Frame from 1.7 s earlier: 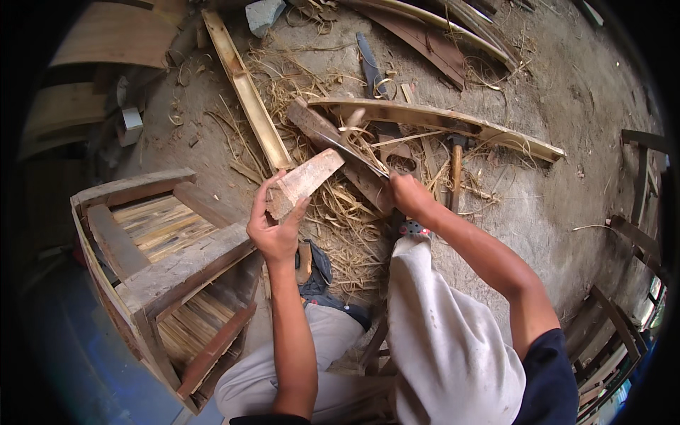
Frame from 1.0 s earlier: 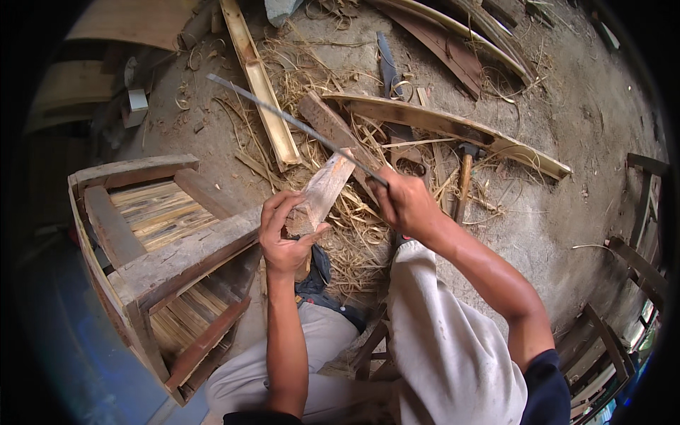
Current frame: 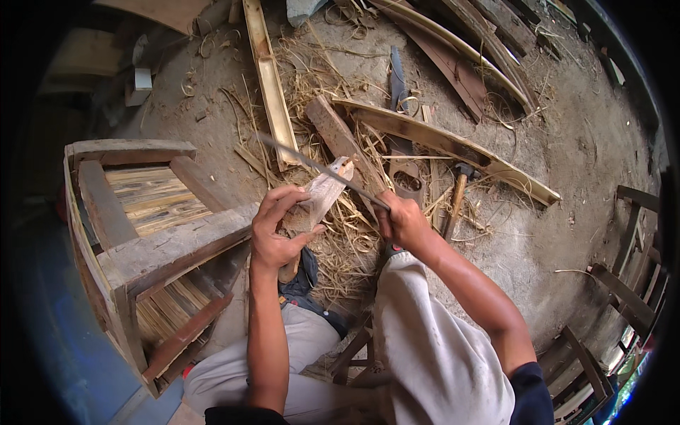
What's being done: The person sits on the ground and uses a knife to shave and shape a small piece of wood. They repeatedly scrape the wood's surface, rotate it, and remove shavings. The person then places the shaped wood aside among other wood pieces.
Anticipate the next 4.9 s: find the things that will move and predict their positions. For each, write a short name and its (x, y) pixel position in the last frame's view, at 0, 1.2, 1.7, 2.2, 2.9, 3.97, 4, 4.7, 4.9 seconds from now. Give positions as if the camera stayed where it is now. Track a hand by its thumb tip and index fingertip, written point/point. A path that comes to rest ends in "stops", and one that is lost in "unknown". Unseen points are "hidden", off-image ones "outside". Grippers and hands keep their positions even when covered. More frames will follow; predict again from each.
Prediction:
small wooden block: (320, 193) (330, 184) (317, 176) (314, 181) (313, 172) (311, 177) (310, 176) (307, 172) (313, 169)
long machete knife: (335, 176) (340, 150) (364, 146) (341, 138) (313, 164) (321, 146) (315, 143) (331, 155) (297, 164)
left hand: (321, 230)/(306, 196) (324, 223)/(315, 194) (324, 192)/(302, 167) (318, 201)/(300, 175) (312, 193)/(292, 166) (310, 195)/(293, 168) (311, 196)/(293, 170) (307, 187)/(290, 164) (305, 186)/(286, 162)
right hand: (375, 212)/(378, 205) (380, 197)/(388, 201) (390, 184)/(394, 198) (375, 205)/(378, 202) (358, 201)/(364, 195) (359, 197)/(365, 196) (358, 198)/(364, 197) (365, 187)/(374, 187) (350, 200)/(354, 195)

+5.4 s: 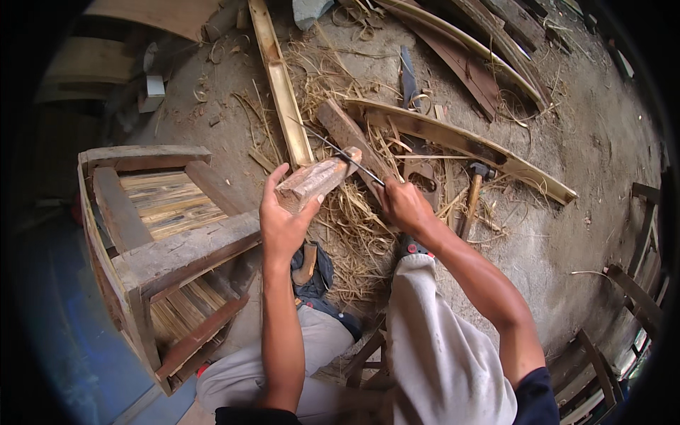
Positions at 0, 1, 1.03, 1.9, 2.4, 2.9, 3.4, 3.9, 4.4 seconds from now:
small wooden block: (318, 178) (315, 182) (315, 182) (316, 178) (314, 174) (273, 249) hidden outside (242, 356)
long machete knife: (348, 159) (344, 158) (344, 159) (315, 163) (382, 168) (421, 185) hidden hidden (430, 285)
left hand: (318, 199)/(291, 168) (317, 203)/(298, 179) (317, 202)/(298, 178) (314, 197)/(294, 174) (313, 189)/(296, 167) (266, 253)/(237, 214) unknown
right hand: (378, 193)/(388, 190) (376, 189)/(386, 187) (373, 187)/(385, 189) (371, 196)/(374, 197) (401, 193)/(405, 199) (483, 246)/(445, 276) unknown

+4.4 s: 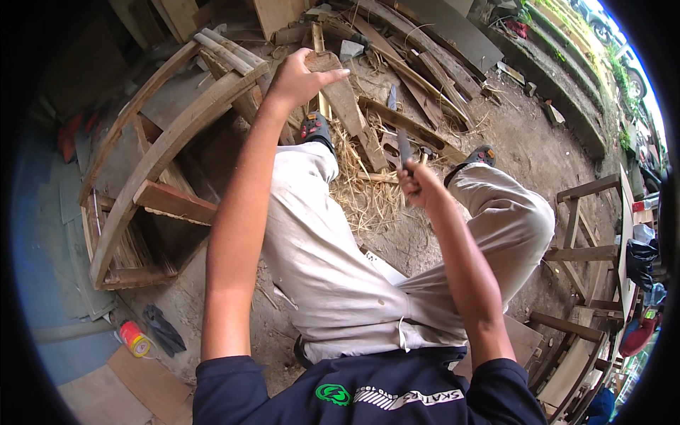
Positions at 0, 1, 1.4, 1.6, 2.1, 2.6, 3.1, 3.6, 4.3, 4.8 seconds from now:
small wooden block: (338, 91) (355, 107) (359, 112) (357, 110) (352, 110) (353, 110) (357, 112) (353, 112) stops
long machete knife: (404, 147) (396, 194) (394, 192) (393, 180) (384, 139) (367, 99) (367, 122) (369, 110) (363, 134) (361, 127)
left hand: (347, 74)/(312, 51) (356, 106)/(348, 97) (370, 115)/(358, 104) (367, 111)/(355, 102) (356, 110)/(342, 107) (355, 112)/(341, 106) (360, 116)/(347, 107) (357, 118)/(343, 108) (355, 122)/(341, 111) (354, 124)/(341, 111)
right hand: (410, 159)/(400, 169) (397, 212)/(391, 232) (397, 208)/(391, 217) (391, 197)/(391, 203) (384, 164)/(383, 169) (381, 124)/(381, 121) (379, 144)/(380, 144) (379, 138)/(380, 139) (379, 153)/(383, 156) (379, 152)/(381, 156)

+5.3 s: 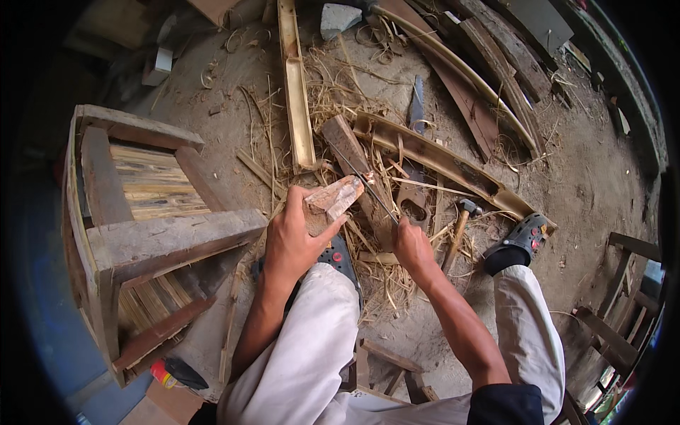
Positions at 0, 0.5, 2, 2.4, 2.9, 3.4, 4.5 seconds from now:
long machete knife: (369, 188) (373, 179) (379, 198) (381, 204) (372, 178) (387, 151) (379, 216)
left hand: (343, 218)/(315, 192) (337, 222)/(311, 197) (333, 223)/(315, 193) (333, 222)/(316, 192) (333, 214)/(316, 181) (333, 214)/(320, 181) (325, 222)/(315, 186)
right hand: (399, 227)/(403, 230) (386, 225)/(388, 244) (398, 231)/(391, 260) (395, 242)/(398, 269) (390, 219)/(391, 232) (402, 219)/(400, 228) (400, 247)/(398, 260)

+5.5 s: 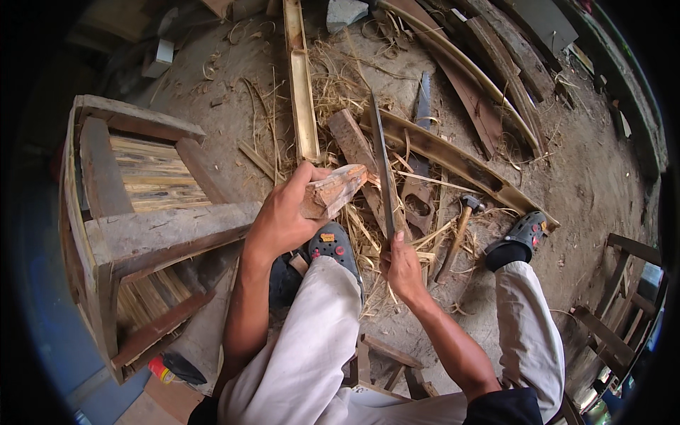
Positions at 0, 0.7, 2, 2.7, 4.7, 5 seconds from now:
small wooden block: (334, 190) (331, 188) (328, 190) (326, 191) (330, 207) (342, 197)
long machete knife: (384, 173) (442, 162) (430, 150) (372, 204) (413, 172) (393, 172)
left hand: (334, 213)/(323, 178) (330, 210)/(325, 174) (320, 212)/(320, 179) (320, 210)/(320, 177) (315, 232)/(318, 203) (317, 222)/(335, 196)
right hand: (396, 232)/(388, 268) (407, 233)/(394, 252) (418, 237)/(401, 261) (383, 238)/(381, 264) (406, 246)/(397, 271) (406, 234)/(401, 261)

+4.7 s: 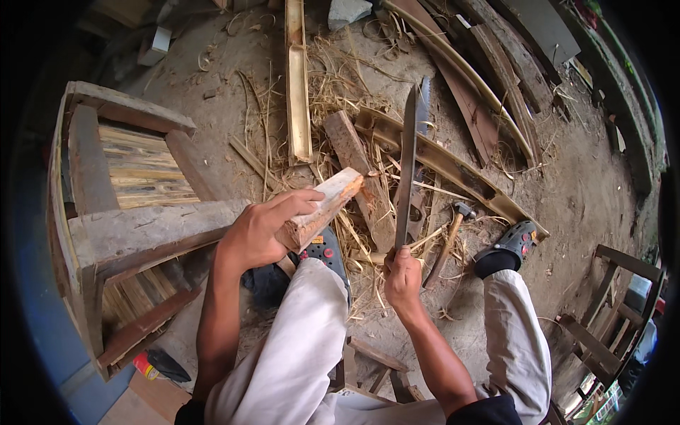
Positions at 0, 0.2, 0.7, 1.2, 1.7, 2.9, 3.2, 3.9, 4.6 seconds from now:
small wooden block: (322, 206) (335, 196) (331, 191) (332, 189) (332, 190) (329, 191) (328, 190) (329, 193) (324, 195)
long machete knife: (407, 173) (387, 172) (374, 156) (429, 143) (459, 152) (396, 166) (372, 192) (456, 176) (368, 188)
left hand: (306, 231)/(310, 202) (308, 221)/(328, 195) (300, 209)/(329, 180) (301, 209)/(331, 181) (306, 208)/(331, 178) (295, 208)/(330, 175) (300, 208)/(331, 175) (295, 205)/(329, 176) (324, 246)/(324, 164)
right hand: (397, 248)/(387, 273) (398, 236)/(391, 263) (388, 230)/(381, 255) (408, 231)/(393, 255) (414, 237)/(396, 255) (397, 231)/(386, 258) (380, 232)/(376, 260) (388, 246)/(379, 262) (372, 236)/(365, 262)

